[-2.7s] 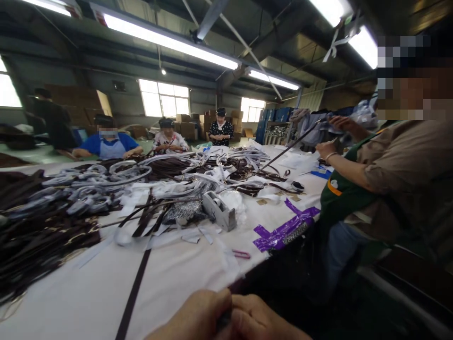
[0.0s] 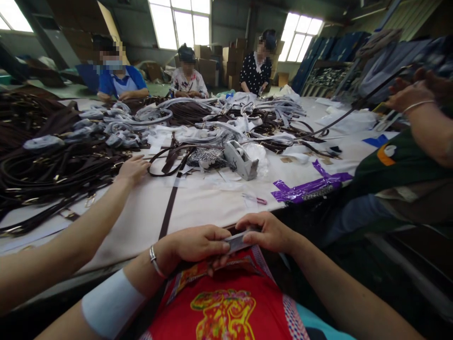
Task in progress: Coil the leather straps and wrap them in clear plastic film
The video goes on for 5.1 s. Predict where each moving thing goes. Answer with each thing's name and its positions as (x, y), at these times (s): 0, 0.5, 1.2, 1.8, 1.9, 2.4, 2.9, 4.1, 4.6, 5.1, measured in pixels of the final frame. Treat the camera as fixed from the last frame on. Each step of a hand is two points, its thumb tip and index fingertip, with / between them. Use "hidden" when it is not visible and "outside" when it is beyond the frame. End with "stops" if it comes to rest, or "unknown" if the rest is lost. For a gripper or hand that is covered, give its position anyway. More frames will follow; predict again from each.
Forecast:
leather strap in plastic sleeve: (237, 242) (232, 230) (223, 224) (227, 226) (230, 225) (237, 226) (225, 226) (237, 224) (211, 202) (217, 209)
left hand: (236, 249)/(228, 263) (231, 229)/(235, 237) (209, 203)/(212, 198) (217, 220)/(223, 214) (222, 226)/(228, 222) (229, 238)/(226, 244) (217, 216)/(224, 232) (231, 239)/(226, 245) (198, 187)/(204, 199) (209, 207)/(209, 212)
right hand: (241, 243)/(237, 233) (242, 224)/(234, 224) (235, 241)/(236, 251) (237, 237)/(236, 246) (239, 232)/(237, 242) (241, 224)/(242, 224) (231, 226)/(225, 216) (246, 215)/(248, 218) (231, 230)/(226, 227) (249, 232)/(239, 241)

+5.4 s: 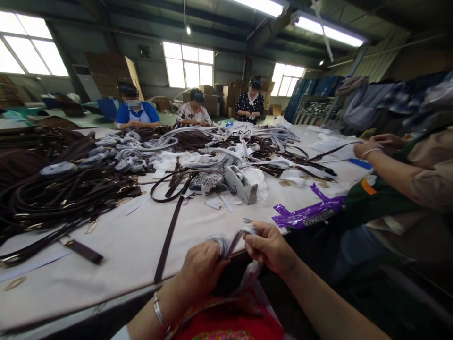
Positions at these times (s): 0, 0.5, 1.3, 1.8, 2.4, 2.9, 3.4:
leather strap in plastic sleeve: (230, 246) (212, 234) (216, 233) (229, 246) (217, 255) (214, 247) (217, 242)
left hand: (226, 262)/(221, 265) (200, 221)/(206, 240) (211, 237)/(212, 233) (219, 256)/(213, 260) (208, 244)/(215, 269) (201, 230)/(206, 257) (220, 244)/(217, 245)
right hand: (246, 235)/(246, 239) (228, 252)/(229, 250) (237, 247)/(232, 271) (245, 250)/(241, 242) (233, 247)/(219, 245) (221, 237)/(215, 248) (227, 239)/(227, 243)

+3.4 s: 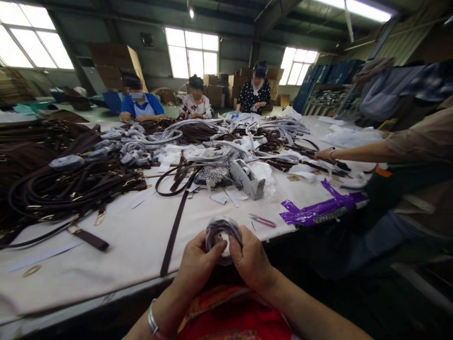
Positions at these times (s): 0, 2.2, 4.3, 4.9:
leather strap in plastic sleeve: (223, 240) (219, 302) (193, 267) (209, 247)
paper band strip: hidden hidden (224, 209) (221, 253)
left hand: (226, 242)/(222, 242) (210, 304)/(215, 317) (188, 267)/(199, 262) (201, 243)/(208, 238)
right hand: (233, 236)/(233, 241) (223, 308)/(228, 298) (235, 212)/(240, 224) (229, 254)/(237, 270)

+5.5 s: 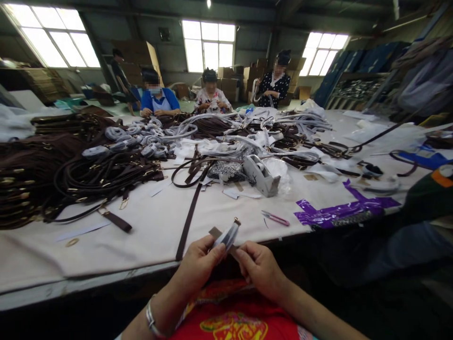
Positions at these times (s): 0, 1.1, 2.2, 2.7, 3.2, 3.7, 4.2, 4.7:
leather strap in plastic sleeve: (226, 239) (226, 239) (235, 245) (240, 250) (218, 238) (228, 249) (235, 257) (235, 283)
paper band strip: (222, 240) hidden (242, 258) (236, 227) (228, 251) (230, 246) (237, 271) (239, 285)
left hand: (226, 245)/(228, 250) (234, 256)/(239, 258) (232, 263)/(239, 252) (234, 265)/(240, 260) (216, 233)/(221, 233) (239, 252)/(236, 256) (240, 280)/(242, 281) (244, 293)/(248, 297)
right hand: (238, 249)/(240, 262) (230, 249)/(230, 250) (243, 248)/(242, 251) (249, 213)/(249, 215) unknown

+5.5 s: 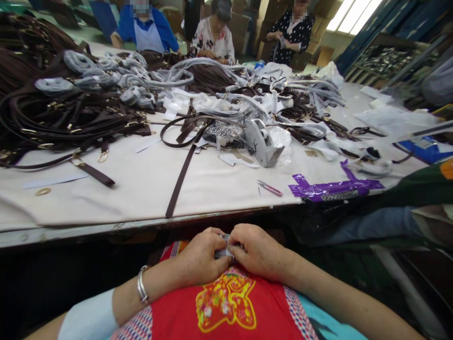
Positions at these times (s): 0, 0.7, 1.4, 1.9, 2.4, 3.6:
leather strap in plastic sleeve: (224, 247) (226, 238) hidden hidden hidden (214, 185)
paper band strip: (228, 251) (227, 234) hidden hidden hidden (223, 201)
left hand: (229, 258)/(227, 266) (234, 238)/(227, 247) unknown
right hand: (233, 248)/(234, 254) (235, 245)/(232, 245) unknown

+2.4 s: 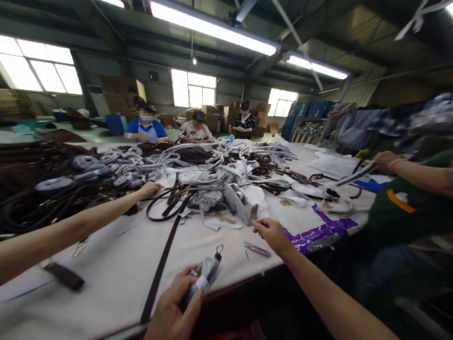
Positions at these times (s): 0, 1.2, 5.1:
right hand: (254, 223)/(255, 230) (208, 277)/(211, 287) (225, 182)/(218, 188)

